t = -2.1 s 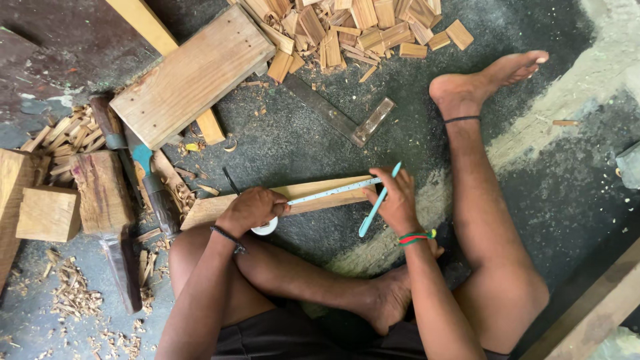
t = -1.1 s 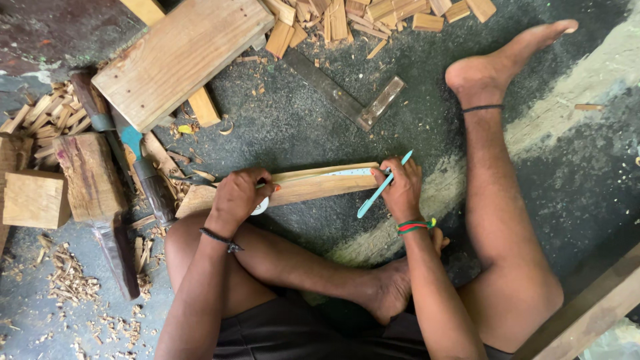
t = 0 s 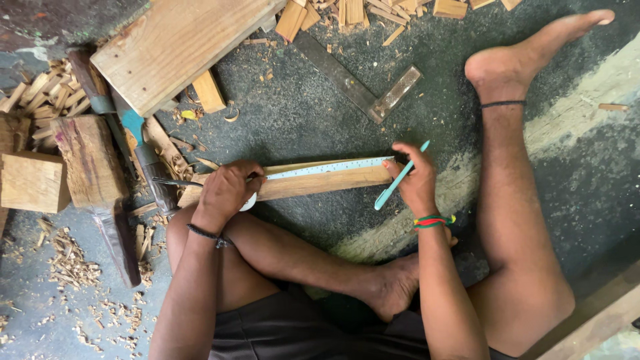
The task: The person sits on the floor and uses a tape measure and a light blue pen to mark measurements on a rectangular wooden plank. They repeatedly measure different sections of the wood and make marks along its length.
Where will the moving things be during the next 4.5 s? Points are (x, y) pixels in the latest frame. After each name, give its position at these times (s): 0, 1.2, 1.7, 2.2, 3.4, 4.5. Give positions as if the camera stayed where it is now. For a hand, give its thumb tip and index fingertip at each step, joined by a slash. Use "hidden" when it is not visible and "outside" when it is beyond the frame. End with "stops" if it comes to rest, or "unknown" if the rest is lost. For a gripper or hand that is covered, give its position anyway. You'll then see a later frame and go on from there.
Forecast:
white tape measure: (247, 200) (277, 206) (273, 206) (272, 202) (272, 203) (284, 201)
light blue pen: (402, 175) (393, 183) (391, 182) (390, 183) (396, 182) (395, 183)
left hand: (261, 178)/(260, 172) (295, 182)/(290, 180) (291, 183)/(284, 179) (289, 176)/(279, 177) (291, 179)/(283, 174) (306, 180)/(302, 174)
right hand: (385, 161)/(396, 146) (380, 165)/(388, 161) stops

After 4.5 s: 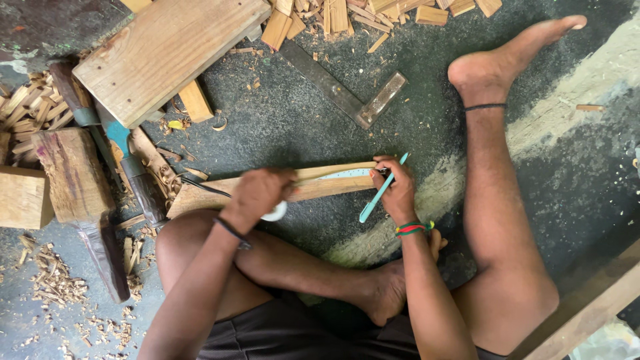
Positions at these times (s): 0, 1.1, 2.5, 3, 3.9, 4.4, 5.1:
white tape measure: (274, 210) (287, 208) (293, 207) stops
light blue pen: (384, 188) (386, 187) (389, 186) (425, 198) (400, 202) (407, 196) (405, 197)
left hand: (296, 188)/(292, 182) (306, 181)/(303, 180) stops
right hand: (371, 171)/(378, 167) (371, 172)/(376, 168) (374, 171)/(378, 164) (427, 175)/(422, 153) (369, 187)/(370, 180) (375, 184)/(372, 178) (373, 182)/(370, 179)

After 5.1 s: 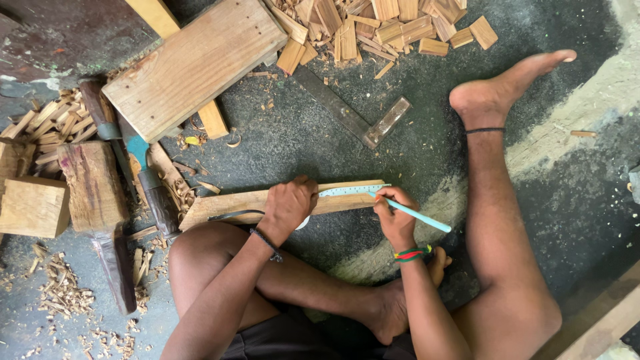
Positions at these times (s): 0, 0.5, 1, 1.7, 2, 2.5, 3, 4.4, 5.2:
light blue pen: (411, 212) (400, 210) (395, 209) (393, 211) (390, 211) (386, 210) (386, 211) (387, 209) (384, 206)
right hand: (380, 197)/(377, 194) (372, 196)/(371, 194) (369, 195)/(369, 194) (362, 198)/(363, 197) (361, 197)/(361, 196) (356, 198)/(358, 195) (357, 198)/(358, 196) (357, 198)/(356, 192) (352, 198)/(352, 193)

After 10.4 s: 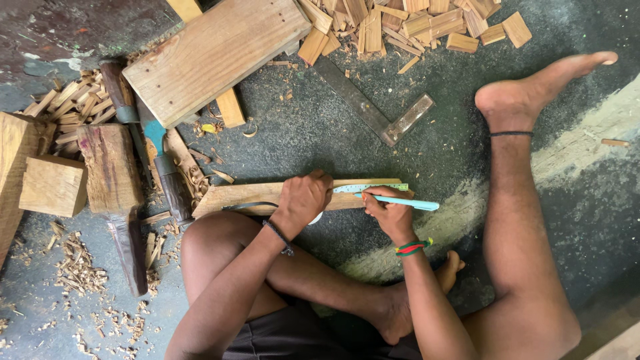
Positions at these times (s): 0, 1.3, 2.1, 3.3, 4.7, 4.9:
light blue pen: (399, 201) (401, 201) (400, 200) (401, 200) (425, 204) (445, 199)
right hand: (365, 195)/(364, 191) (367, 194)/(365, 190) (367, 195)/(364, 191) (368, 194)/(366, 190) (391, 190)/(386, 187) (421, 183)/(411, 174)

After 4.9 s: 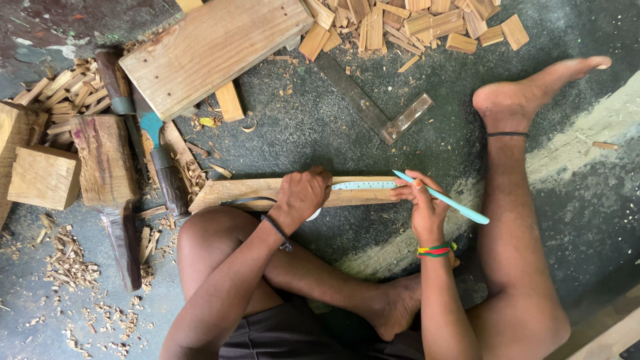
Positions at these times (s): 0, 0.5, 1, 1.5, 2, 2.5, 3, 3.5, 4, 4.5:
light blue pen: (441, 197) (429, 201) (421, 202) (414, 204) (424, 202) (404, 207) (385, 212) (386, 212) (387, 210) (416, 208)
right hand: (418, 181)/(408, 173) (397, 183)/(395, 176) (390, 184)/(388, 176) (377, 193)/(375, 188) (395, 183)/(391, 176) (381, 184)/(380, 176) (373, 187)/(372, 181) (377, 187)/(376, 178) (377, 188)/(378, 176) (403, 188)/(391, 172)

